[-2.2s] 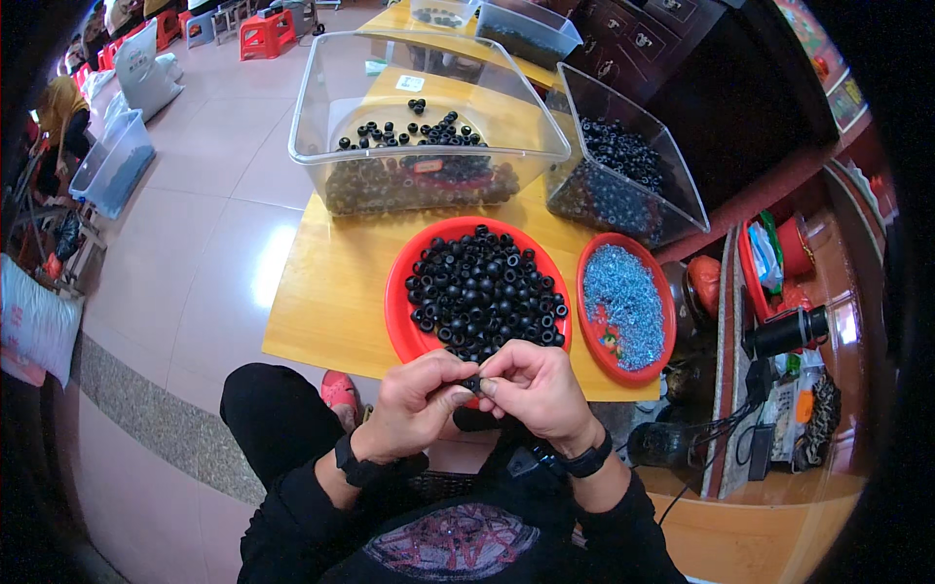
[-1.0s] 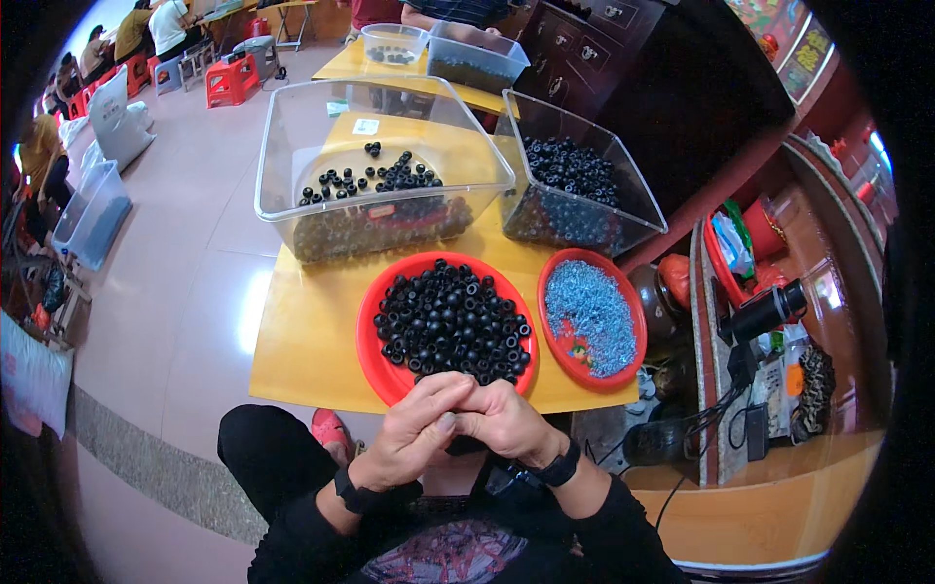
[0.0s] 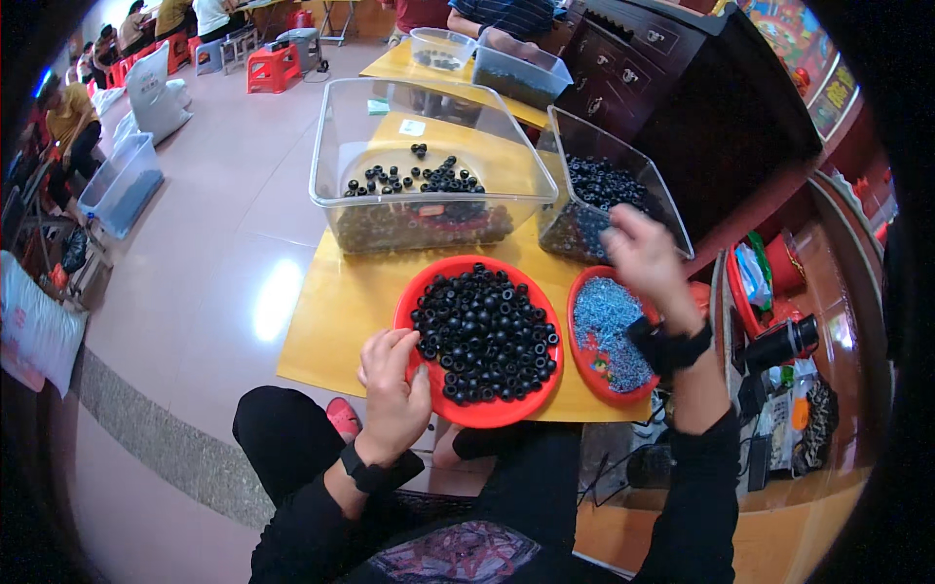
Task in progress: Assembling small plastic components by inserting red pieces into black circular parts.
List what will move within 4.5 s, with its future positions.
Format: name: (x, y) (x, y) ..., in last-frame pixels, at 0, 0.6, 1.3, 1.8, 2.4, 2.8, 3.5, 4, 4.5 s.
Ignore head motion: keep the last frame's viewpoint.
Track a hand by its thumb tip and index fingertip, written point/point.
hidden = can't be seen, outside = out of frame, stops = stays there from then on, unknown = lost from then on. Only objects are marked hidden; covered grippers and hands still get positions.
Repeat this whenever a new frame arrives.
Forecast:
left hand: (423, 372)/(421, 338) (436, 383)/(432, 347) (420, 368)/(414, 366) (419, 356)/(418, 350) (429, 354)/(426, 351) (429, 354)/(426, 351) (428, 371)/(429, 353) (435, 367)/(442, 355) (442, 369)/(447, 348)
right hand: (611, 236)/(613, 227) (485, 397)/(463, 375) (524, 403)/(513, 384) (623, 367)/(621, 358) (591, 357)/(589, 350) (607, 360)/(607, 352) (613, 349)/(610, 345) (613, 356)/(611, 357) (609, 358)/(605, 350)

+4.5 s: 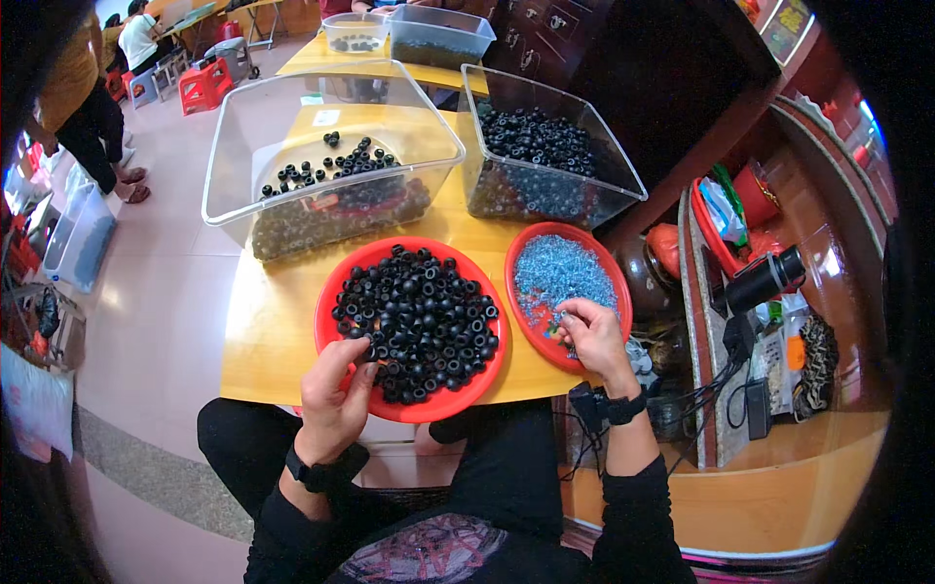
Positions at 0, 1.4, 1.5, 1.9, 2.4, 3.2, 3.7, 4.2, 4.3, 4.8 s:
small silver-blue metal spring: (562, 315) hidden hidden hidden (416, 376) (400, 369) (409, 365) (417, 368) (420, 368) (400, 386)
left hand: (368, 366)/(366, 344) (376, 364)/(374, 347) (376, 362)/(375, 347) (408, 382)/(400, 363) (405, 386)/(403, 366) (392, 379)/(391, 368) (385, 383)/(386, 361) (377, 378)/(380, 354) (375, 378)/(380, 355) (378, 387)/(382, 371)
right hand: (563, 320)/(557, 313) (579, 310)/(577, 307) (577, 307)/(573, 306) (544, 331)/(537, 337) (419, 369)/(410, 373) (401, 368)/(400, 379) (416, 363)/(409, 362) (427, 366)/(420, 357) (427, 368)/(421, 358) (405, 389)/(406, 382)

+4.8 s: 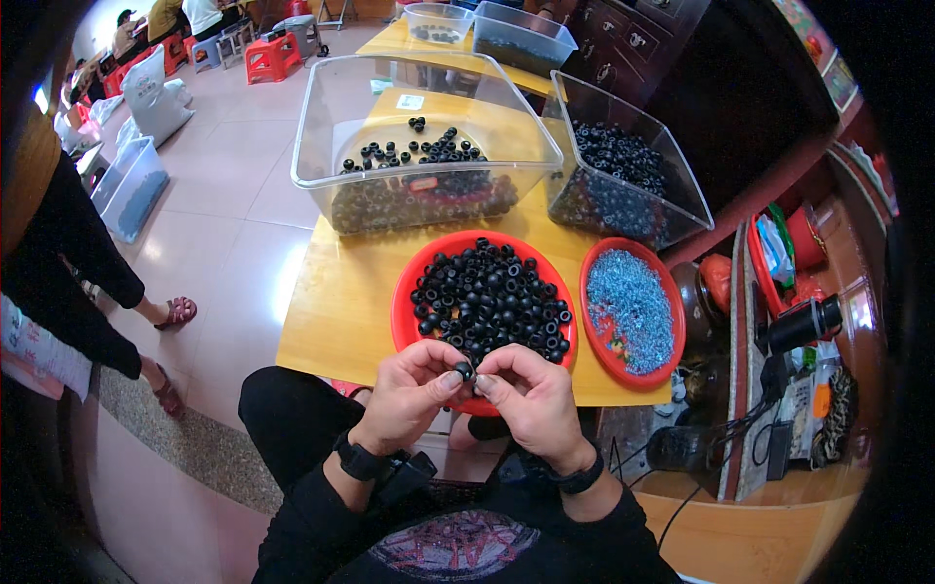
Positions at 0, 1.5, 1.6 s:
black round plastic bead: (463, 371) (428, 344) (429, 343)
left hand: (453, 376)/(457, 360) (419, 349)/(427, 326) (420, 348)/(429, 326)
right hand: (480, 380)/(482, 373) (465, 330)/(463, 324) (465, 331)/(462, 324)

